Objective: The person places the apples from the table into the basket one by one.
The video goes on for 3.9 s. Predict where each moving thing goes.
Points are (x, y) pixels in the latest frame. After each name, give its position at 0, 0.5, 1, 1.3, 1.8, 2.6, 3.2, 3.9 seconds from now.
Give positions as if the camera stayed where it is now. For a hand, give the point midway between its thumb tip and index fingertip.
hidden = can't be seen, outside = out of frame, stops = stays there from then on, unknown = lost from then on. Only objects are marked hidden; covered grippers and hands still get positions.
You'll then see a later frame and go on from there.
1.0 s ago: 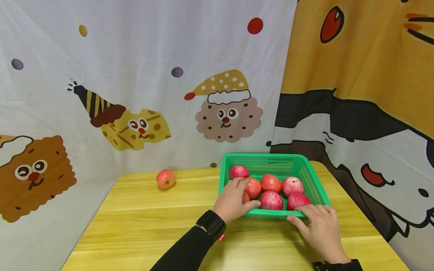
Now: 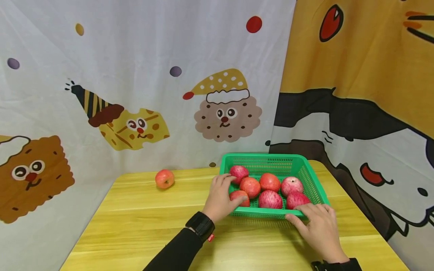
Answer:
orange-red apple: (164, 179) (164, 179) (164, 179) (163, 178) (165, 185) (236, 181) (239, 185) (240, 188)
orange-red apple: (239, 199) (239, 199) (239, 199) (239, 199) (239, 199) (239, 199) (245, 200) (254, 201)
left hand: (242, 190) (192, 169) (179, 175) (176, 179) (172, 184) (243, 180) (245, 184) (243, 190)

